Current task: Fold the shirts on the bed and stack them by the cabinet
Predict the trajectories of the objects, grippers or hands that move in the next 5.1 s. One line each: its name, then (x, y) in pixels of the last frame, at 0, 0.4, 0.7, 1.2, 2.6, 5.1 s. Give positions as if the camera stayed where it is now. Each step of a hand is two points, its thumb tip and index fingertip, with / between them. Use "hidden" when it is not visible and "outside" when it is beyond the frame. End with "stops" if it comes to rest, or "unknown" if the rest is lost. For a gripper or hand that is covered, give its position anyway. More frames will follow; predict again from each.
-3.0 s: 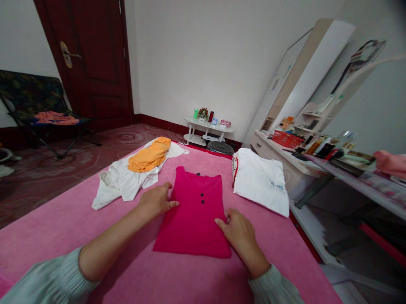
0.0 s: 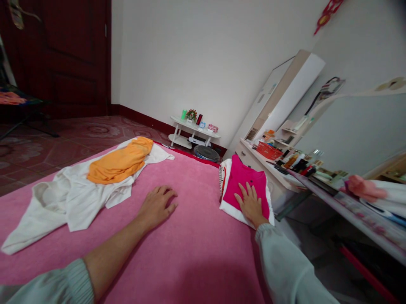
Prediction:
orange T-shirt: (122, 161) (122, 161) (122, 161) (122, 161) (163, 243) (173, 229)
left hand: (175, 202)/(177, 196) (175, 205)/(176, 196) (173, 223)/(172, 206) (153, 212)/(156, 197) (185, 260)/(189, 250) (162, 208)/(168, 208)
right hand: (237, 194)/(239, 184) (211, 217)/(212, 203) (189, 229)/(190, 216) (191, 231)/(189, 220) (197, 231)/(194, 221) (230, 222)/(237, 203)

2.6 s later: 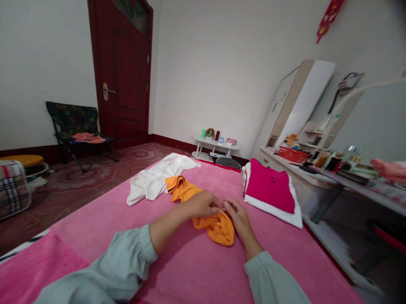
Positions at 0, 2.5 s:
orange T-shirt: (203, 213) (209, 203)
left hand: (220, 214)/(221, 212) (203, 181)/(205, 184)
right hand: (226, 203)/(223, 201) (247, 193)/(252, 182)

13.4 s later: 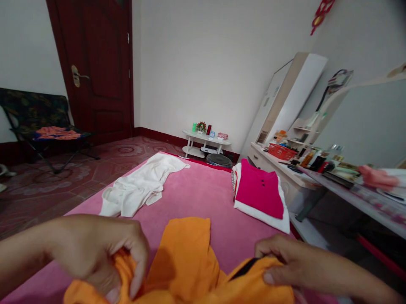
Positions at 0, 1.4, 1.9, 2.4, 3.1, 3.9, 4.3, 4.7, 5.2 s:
orange T-shirt: (187, 274) (199, 195) (191, 231) (192, 234) (193, 225) (182, 225) (184, 226) (183, 227) (190, 231)
left hand: (149, 251)/(146, 246) (171, 214)/(174, 216) (139, 268)/(140, 276) (184, 252)/(191, 240) (196, 212)/(197, 201) (168, 174)/(168, 168) (173, 175)/(175, 169) (165, 165)/(169, 164) (197, 188)/(194, 181)
right hand: (261, 262)/(265, 262) (234, 209)/(235, 209) (258, 274)/(251, 264) (237, 263)/(233, 264) (216, 195)/(225, 187) (216, 195)/(218, 191) (216, 196)/(217, 191) (216, 195)/(217, 191) (216, 195)/(220, 190)

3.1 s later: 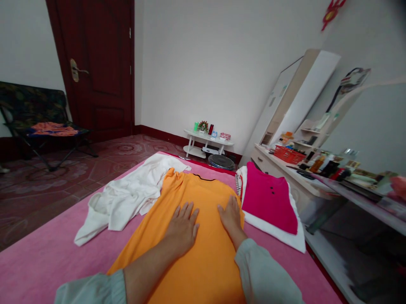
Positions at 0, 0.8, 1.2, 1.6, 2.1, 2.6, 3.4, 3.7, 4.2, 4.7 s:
orange T-shirt: (193, 241) (180, 236) (183, 235) (182, 236) (189, 239) (189, 239) (189, 239) (189, 239) (189, 239) (195, 248)
left hand: (197, 225)/(198, 211) (166, 178)/(167, 171) (171, 180)/(174, 172) (164, 168)/(168, 167) (198, 195)/(195, 186) (197, 195)/(195, 186) (189, 200)/(189, 191) (184, 220)/(181, 205) (177, 249)/(181, 223) (178, 240)/(177, 219)
right hand: (220, 204)/(229, 195) (219, 204)/(221, 198) (219, 204)/(221, 198) (219, 204)/(220, 198) (220, 204)/(224, 197) (205, 197)/(206, 188) (206, 217)/(215, 206) (210, 232)/(219, 217) (228, 289)/(231, 256) (248, 234)/(243, 232)

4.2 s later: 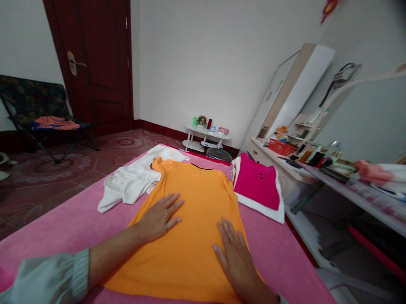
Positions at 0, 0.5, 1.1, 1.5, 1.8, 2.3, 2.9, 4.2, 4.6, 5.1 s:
orange T-shirt: (189, 225) (194, 224) (185, 213) (185, 213) (185, 213) (190, 212) (203, 214) (203, 205) (199, 207) (200, 208)
left hand: (179, 216)/(182, 199) (179, 211)/(179, 197) (177, 206)/(170, 190) (161, 194)/(163, 181) (162, 173)/(158, 168) (161, 168)/(163, 164) (172, 201)/(171, 191) unknown
right hand: (219, 244)/(223, 223) (237, 209)/(234, 208) (222, 201)/(220, 195) (188, 204)/(189, 193) (190, 203)/(190, 194) (191, 203)/(190, 194) (198, 199)/(201, 187) (205, 176)/(206, 171) (203, 182)/(201, 178) (212, 177)/(214, 171)

